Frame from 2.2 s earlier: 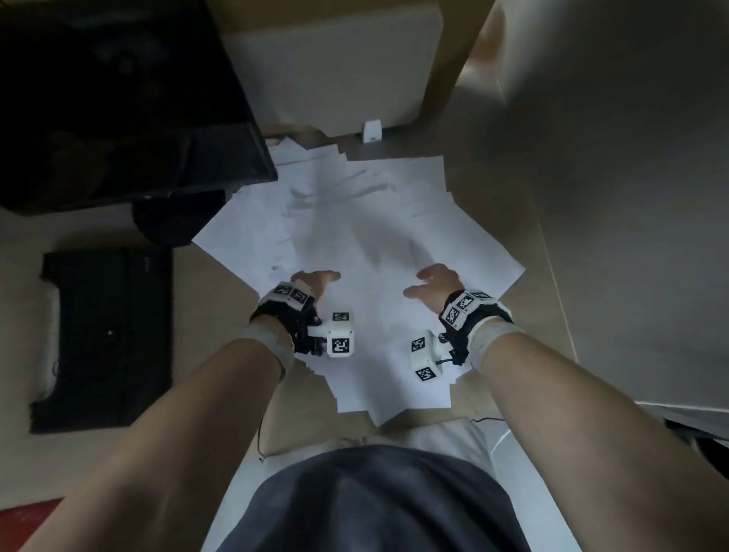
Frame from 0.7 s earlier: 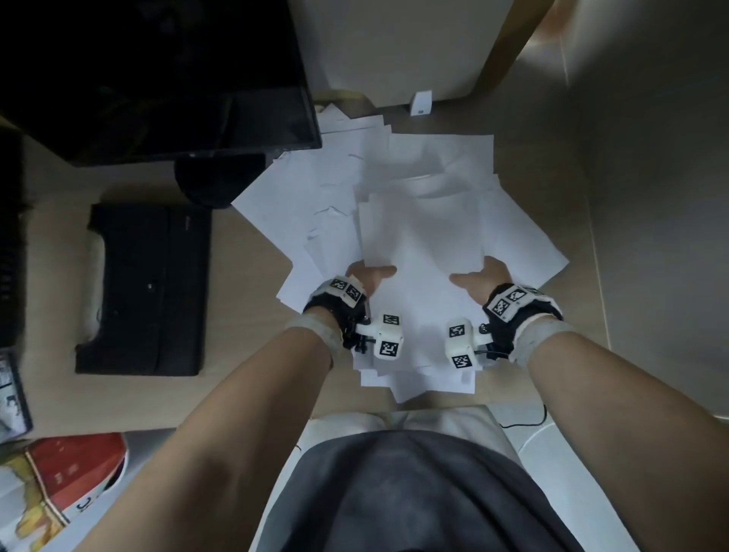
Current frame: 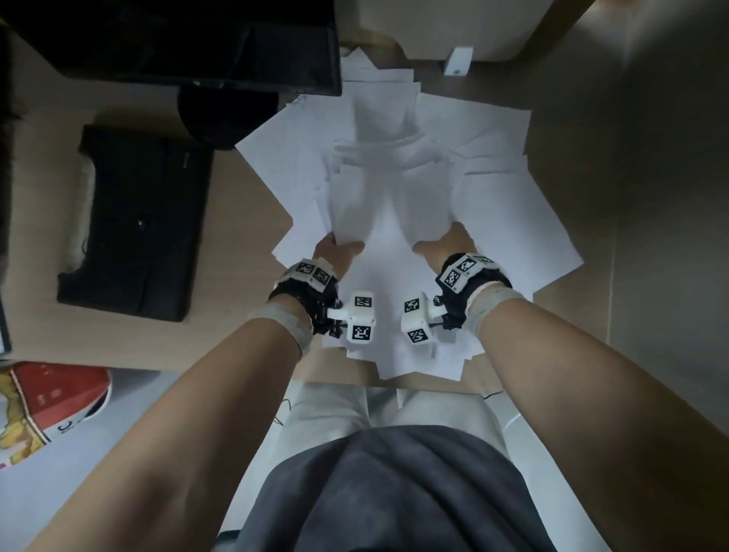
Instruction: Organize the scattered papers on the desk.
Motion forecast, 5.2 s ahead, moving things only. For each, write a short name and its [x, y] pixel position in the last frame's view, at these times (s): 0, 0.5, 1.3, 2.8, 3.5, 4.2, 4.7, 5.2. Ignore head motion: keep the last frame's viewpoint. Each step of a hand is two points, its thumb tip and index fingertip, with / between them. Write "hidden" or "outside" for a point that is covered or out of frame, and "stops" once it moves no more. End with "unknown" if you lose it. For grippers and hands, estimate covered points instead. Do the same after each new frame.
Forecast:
stack of white paper sheets: [390, 253] [413, 236] [336, 228] [358, 236] [345, 217] [364, 177] [448, 186] [438, 196]
left hand: [358, 247]/[345, 242] [380, 224]/[366, 213] [316, 219]/[300, 215] [317, 228]/[303, 226] [315, 221]/[293, 216] [326, 222]/[318, 204] [376, 209]/[370, 190] [380, 228]/[367, 183]
right hand: [416, 248]/[449, 232] [441, 247]/[484, 245] [351, 237]/[362, 235] [390, 244]/[397, 242] [360, 224]/[381, 233] [395, 228]/[403, 218] [508, 230]/[526, 221] [486, 237]/[503, 210]

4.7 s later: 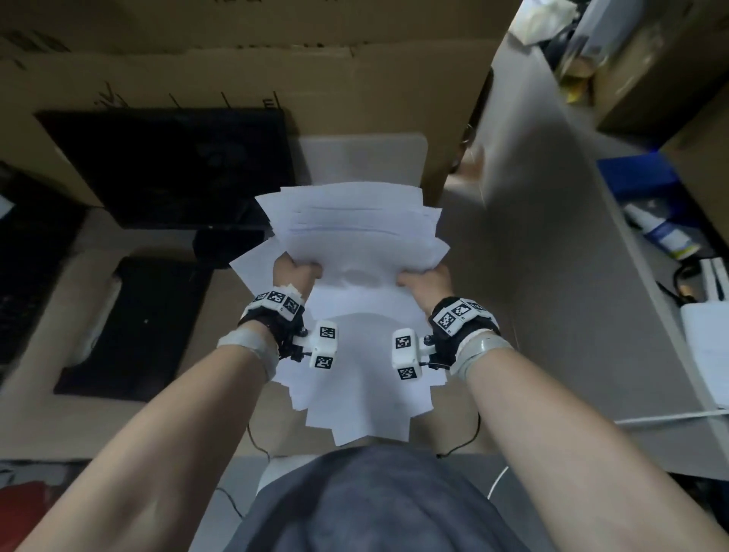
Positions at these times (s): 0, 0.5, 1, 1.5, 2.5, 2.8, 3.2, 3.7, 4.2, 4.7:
stack of white paper sheets: [359, 259] [354, 266] [354, 261] [361, 277] [363, 316] [365, 308] [363, 299] [364, 293] [355, 330] [346, 351]
left hand: [318, 278]/[314, 267] [320, 287]/[313, 264] [314, 221]/[302, 225] [331, 219]/[309, 218] [318, 290]/[310, 262] [323, 291]/[312, 277] [334, 273]/[328, 279] [338, 263]/[327, 257] [335, 272]/[318, 298] [327, 335]/[291, 328]
right hand: [399, 283]/[405, 274] [385, 287]/[394, 272] [370, 248]/[405, 246] [404, 213]/[422, 226] [415, 282]/[431, 276] [408, 292]/[425, 292] [390, 270]/[410, 284] [403, 253]/[405, 262] [400, 303]/[406, 310] [372, 346]/[409, 337]

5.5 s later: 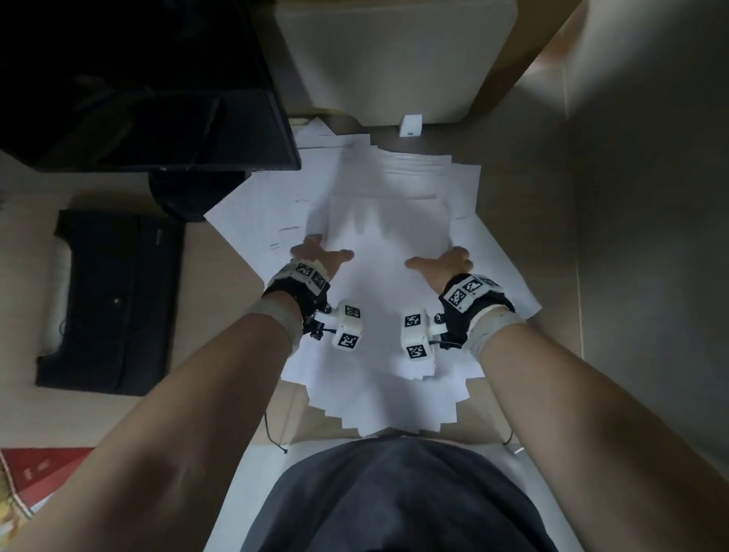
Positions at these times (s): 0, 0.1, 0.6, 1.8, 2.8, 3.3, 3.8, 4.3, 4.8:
stack of white paper sheets: [385, 273] [383, 268] [385, 240] [385, 351] [352, 328] [334, 318] [406, 301] [394, 298] [362, 293]
left hand: [351, 252]/[317, 236] [352, 250]/[313, 234] [351, 237]/[336, 238] [357, 336]/[318, 322] [318, 301]/[295, 296] [303, 296]/[285, 293] [353, 291]/[326, 271] [375, 295]/[339, 281] [352, 303]/[338, 306]
right hand: [405, 263]/[456, 255] [400, 259]/[444, 251] [431, 229]/[440, 226] [413, 345]/[433, 336] [387, 322]/[432, 315] [370, 310]/[396, 295] [462, 285]/[483, 265] [437, 293]/[451, 280] [404, 284]/[400, 278]

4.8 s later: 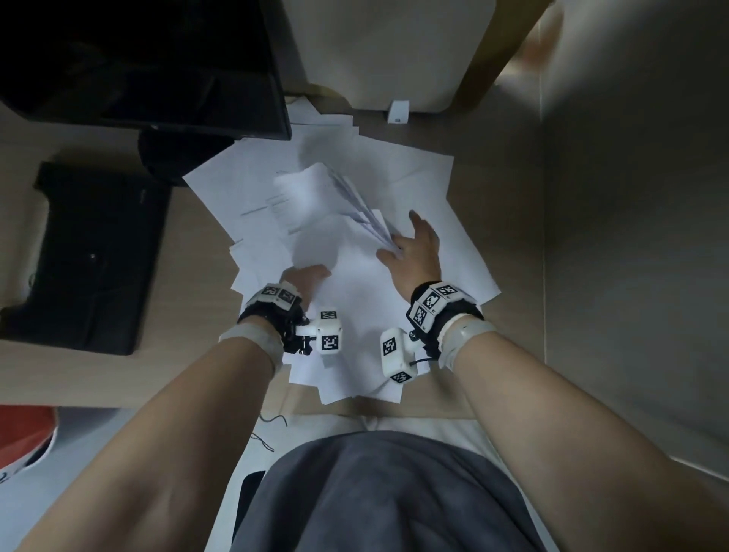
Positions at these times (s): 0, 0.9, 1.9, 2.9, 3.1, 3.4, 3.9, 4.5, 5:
stack of white paper sheets: [342, 262] [261, 228] [369, 205] [359, 158] [357, 184] [359, 208] [365, 191] [361, 187] [366, 152]
left hand: [331, 272]/[318, 277] [257, 253]/[236, 258] [314, 217]/[273, 148] [321, 173]/[306, 155] [313, 197]/[294, 166] [327, 153]/[286, 142] [282, 100]/[259, 116] [328, 135]/[299, 123] [334, 127]/[297, 123]
right hand: [382, 252]/[379, 249] [316, 236]/[326, 250] [421, 228]/[426, 212] [407, 186]/[420, 184] [400, 205]/[412, 190] [383, 201]/[419, 186] [438, 140]/[438, 149] [395, 149]/[430, 152] [413, 140]/[422, 126]

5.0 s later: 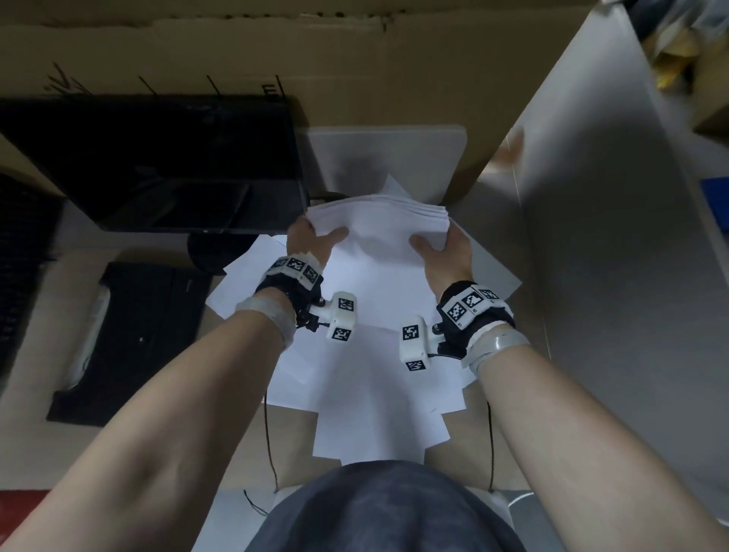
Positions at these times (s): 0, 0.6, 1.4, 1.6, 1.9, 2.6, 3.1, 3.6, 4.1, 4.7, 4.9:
stack of white paper sheets: [378, 245] [367, 260] [368, 277] [361, 291] [363, 283] [361, 281] [330, 303] [280, 336] [277, 322] [309, 322] [321, 315]
left hand: [352, 228]/[321, 225] [337, 241]/[326, 230] [319, 304]/[312, 303] [317, 321]/[315, 301] [314, 315]/[316, 302] [307, 310]/[302, 305] [304, 332]/[301, 338] [263, 346]/[251, 365] [249, 320]/[244, 333] [280, 314]/[264, 328] [285, 307]/[272, 316]
right hand: [415, 235]/[421, 224] [398, 255]/[396, 264] [403, 306]/[408, 291] [392, 321]/[397, 301] [394, 320]/[395, 305] [393, 315]/[407, 308] [360, 313]/[376, 330] [310, 324]/[315, 327] [298, 295]/[317, 291] [335, 313]/[350, 312] [344, 307]/[359, 305]

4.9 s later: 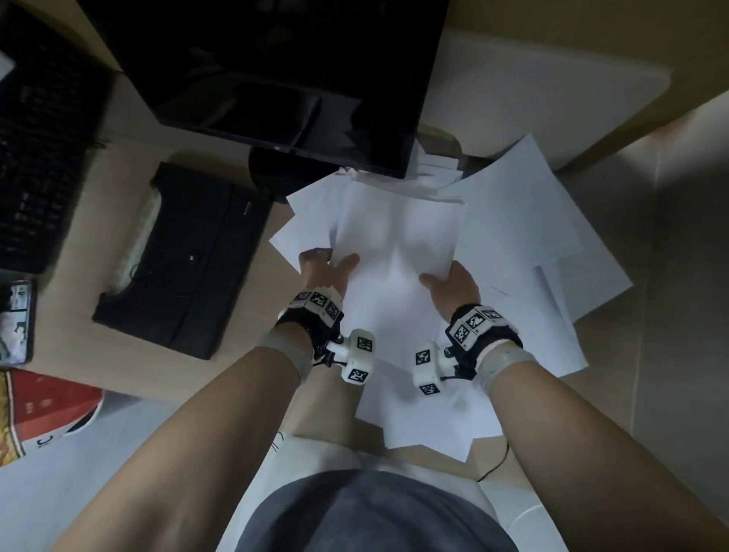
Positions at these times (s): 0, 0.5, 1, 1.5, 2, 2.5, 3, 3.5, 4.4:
stack of white paper sheets: [393, 277] [391, 267] [399, 296] [446, 318] [467, 265] [469, 253] [467, 295] [259, 343] [362, 310]
left hand: [355, 259]/[338, 265] [357, 241]/[345, 246] [373, 266]/[350, 264] [415, 304]/[393, 301] [431, 251]/[415, 256] [427, 240]/[408, 241] [405, 277]/[407, 282] [202, 372]/[210, 371] [320, 301]/[310, 301]
right hand: [422, 273]/[436, 273] [409, 264]/[439, 262] [422, 296]/[433, 293] [477, 318]/[480, 321] [489, 269]/[520, 258] [500, 249]/[509, 247] [510, 280]/[513, 271] [275, 326]/[288, 305] [386, 284]/[396, 283]

